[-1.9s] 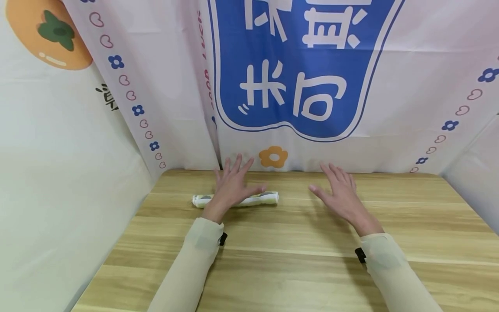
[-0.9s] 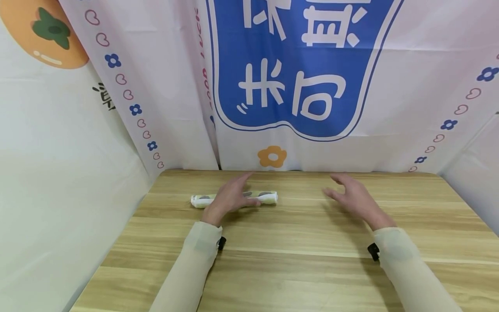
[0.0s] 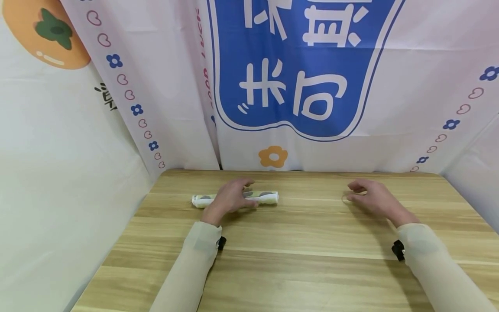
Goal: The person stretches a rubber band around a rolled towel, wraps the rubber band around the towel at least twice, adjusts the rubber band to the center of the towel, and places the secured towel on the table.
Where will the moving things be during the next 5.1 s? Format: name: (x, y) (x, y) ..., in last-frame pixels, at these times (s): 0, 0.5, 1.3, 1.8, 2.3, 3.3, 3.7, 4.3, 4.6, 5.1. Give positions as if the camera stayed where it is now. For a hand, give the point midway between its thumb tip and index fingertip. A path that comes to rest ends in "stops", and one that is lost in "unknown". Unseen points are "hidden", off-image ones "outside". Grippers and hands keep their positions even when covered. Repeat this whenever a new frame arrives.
rolled yellow and white towel: (235, 200) (235, 200) (235, 200) (236, 199) (241, 200) (258, 198) (272, 202) stops
thin yellow rubber band: (350, 198) (350, 198) (357, 203) (357, 203) (351, 195) (325, 192) (316, 189) (313, 189) stops
left hand: (250, 193) (249, 193) (250, 194) (247, 198) (252, 196) (269, 195) (282, 194) (284, 194) (281, 193) (288, 195)
right hand: (340, 191) (346, 196) (349, 201) (352, 199) (343, 191) (317, 185) (311, 183) (306, 181) stops

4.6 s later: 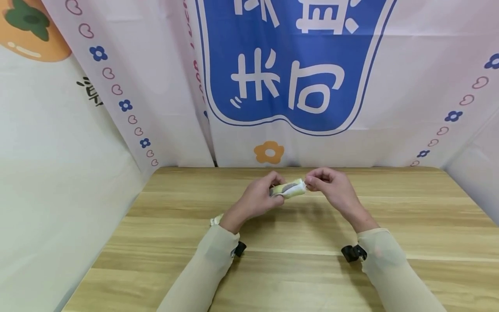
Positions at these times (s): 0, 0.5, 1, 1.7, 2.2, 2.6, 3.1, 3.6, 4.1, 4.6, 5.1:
thin yellow rubber band: (307, 186) (307, 186) (302, 184) (301, 185) (301, 187) (301, 192) (289, 184) (284, 184) (284, 184) (288, 182) (283, 186)
left hand: (277, 191) (284, 192) (288, 190) (283, 192) (284, 193) (279, 193) (273, 181) (273, 178) (278, 181) stops
right hand: (299, 178) (298, 177) (295, 179) (294, 180) (295, 181) (294, 189) (284, 188) (279, 187) (279, 186) (285, 184) (277, 194)

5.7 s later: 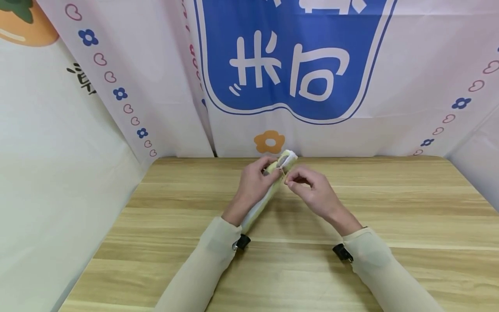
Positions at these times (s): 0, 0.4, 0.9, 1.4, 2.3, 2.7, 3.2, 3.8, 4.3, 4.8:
rolled yellow and white towel: (264, 192) (260, 190) (263, 192) (264, 192) (266, 192) (265, 191) (266, 190) (263, 185) (257, 185) (253, 187)
thin yellow rubber band: (283, 173) (280, 171) (280, 175) (281, 177) (288, 174) (297, 168) (291, 167) (298, 171) (299, 175) (292, 183)
left hand: (274, 166) (267, 160) (269, 164) (273, 165) (275, 165) (274, 164) (272, 161) (277, 167) (282, 177) (279, 187)
right hand: (280, 183) (281, 181) (279, 185) (279, 189) (280, 178) (288, 164) (289, 161) (292, 163) (290, 168) (285, 181)

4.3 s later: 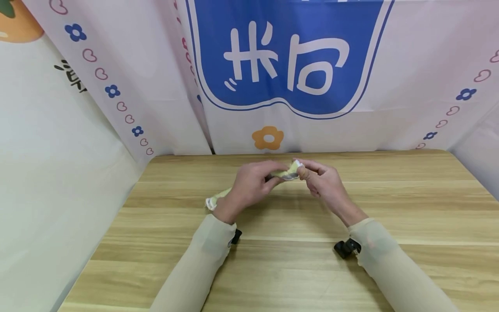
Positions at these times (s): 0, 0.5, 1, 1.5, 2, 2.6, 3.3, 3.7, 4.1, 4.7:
rolled yellow and white towel: (254, 183) (250, 185) (255, 183) (259, 185) (261, 188) (262, 191) (265, 193) (263, 191) (255, 188) (269, 196)
thin yellow rubber band: (298, 172) (291, 181) (294, 184) (297, 184) (298, 187) (297, 188) (293, 170) (287, 164) (271, 154) (288, 161)
left hand: (280, 174) (277, 184) (283, 185) (284, 181) (285, 186) (285, 186) (279, 170) (273, 163) (263, 156) (278, 163)
right hand: (289, 165) (284, 178) (287, 184) (296, 187) (287, 187) (288, 188) (293, 172) (288, 178) (284, 178) (287, 166)

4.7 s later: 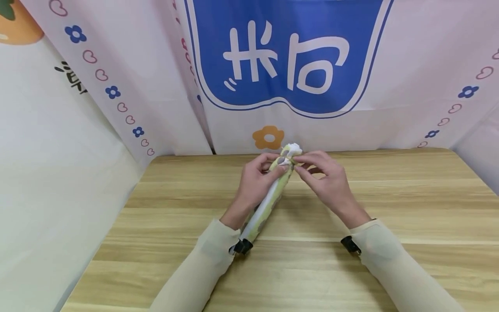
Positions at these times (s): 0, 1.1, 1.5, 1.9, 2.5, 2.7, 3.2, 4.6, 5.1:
rolled yellow and white towel: (269, 196) (270, 199) (270, 199) (264, 194) (259, 192) (261, 193) (268, 194) (264, 193) (258, 191)
thin yellow rubber band: (288, 160) (290, 172) (290, 173) (286, 170) (282, 169) (283, 171) stops
left hand: (279, 163) (280, 168) (277, 165) (271, 159) (264, 156) (267, 156) (275, 161) (269, 157) (264, 154)
right hand: (288, 165) (286, 180) (286, 184) (283, 184) (279, 184) (280, 183) (282, 172) (288, 181) (288, 183)

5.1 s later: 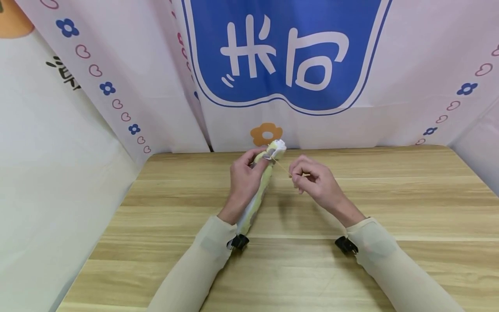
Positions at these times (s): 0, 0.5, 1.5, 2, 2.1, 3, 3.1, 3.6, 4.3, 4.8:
rolled yellow and white towel: (257, 189) (253, 187) (259, 191) (268, 196) (268, 195) (267, 194) (268, 194) (271, 193) (269, 189) (258, 188)
thin yellow rubber band: (284, 169) (280, 167) (278, 171) (282, 172) (282, 173) (295, 163) (295, 165) (298, 160) (302, 166) (301, 169)
left hand: (262, 152) (258, 151) (265, 154) (275, 161) (275, 161) (271, 157) (270, 156) (272, 156) (282, 166) (284, 173)
right hand: (287, 181) (286, 183) (276, 181) (278, 182) (277, 182) (285, 159) (286, 157) (290, 155) (292, 160) (290, 164)

